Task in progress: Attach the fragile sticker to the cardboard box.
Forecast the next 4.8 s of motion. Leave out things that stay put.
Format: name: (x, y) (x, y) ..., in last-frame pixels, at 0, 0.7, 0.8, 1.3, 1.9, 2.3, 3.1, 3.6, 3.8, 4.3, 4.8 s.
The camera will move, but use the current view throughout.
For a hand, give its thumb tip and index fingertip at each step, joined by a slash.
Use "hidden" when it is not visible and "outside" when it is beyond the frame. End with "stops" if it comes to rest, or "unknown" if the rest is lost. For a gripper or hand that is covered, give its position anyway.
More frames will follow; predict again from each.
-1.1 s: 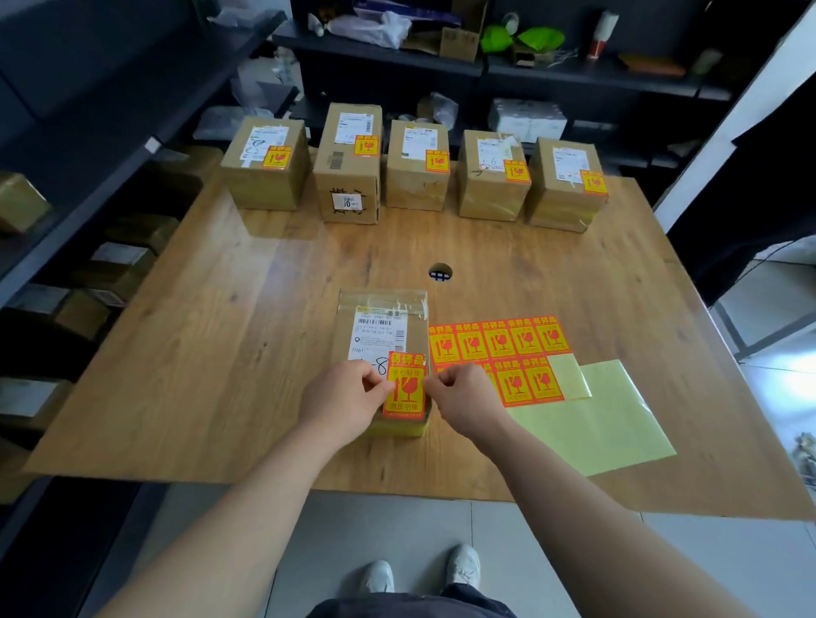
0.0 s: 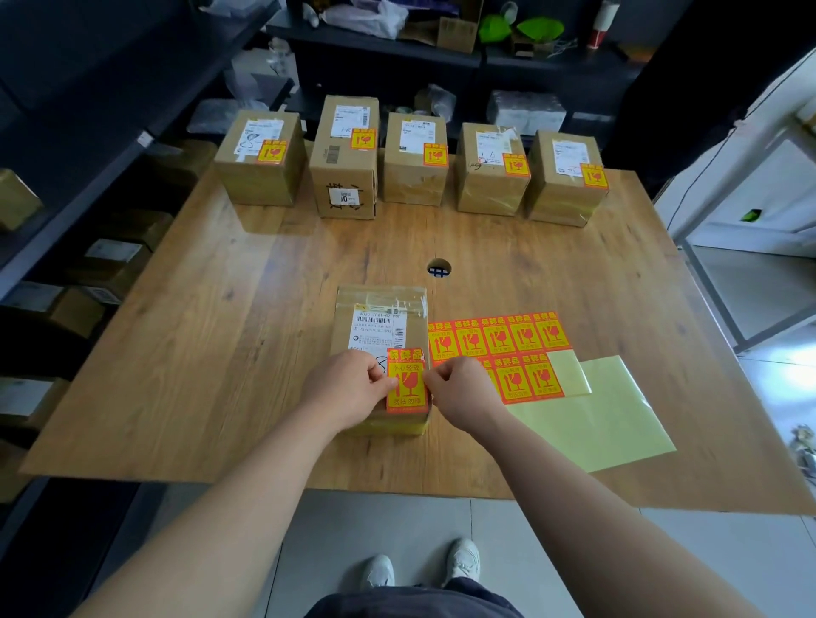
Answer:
red and yellow fragile sticker: (407, 380) (408, 381) (399, 376) (349, 379) (348, 378) (349, 378) (350, 380) stops
left hand: (396, 373)/(377, 389) (399, 376)/(376, 397) (389, 371)/(370, 392) (339, 374)/(324, 394) (334, 371)/(318, 397) (336, 371)/(317, 391) (331, 379)/(342, 351) (332, 376)/(342, 345) (332, 376)/(342, 345) (333, 377)/(339, 340) (334, 383)/(334, 343)
right hand: (427, 367)/(430, 395) (428, 370)/(430, 392) (424, 366)/(427, 392) (378, 376)/(379, 394) (377, 374)/(378, 392) (376, 371)/(378, 386) (361, 378)/(358, 372) (374, 373)/(361, 337) (387, 372)/(376, 354) (388, 374)/(370, 336) (381, 417)/(354, 396)

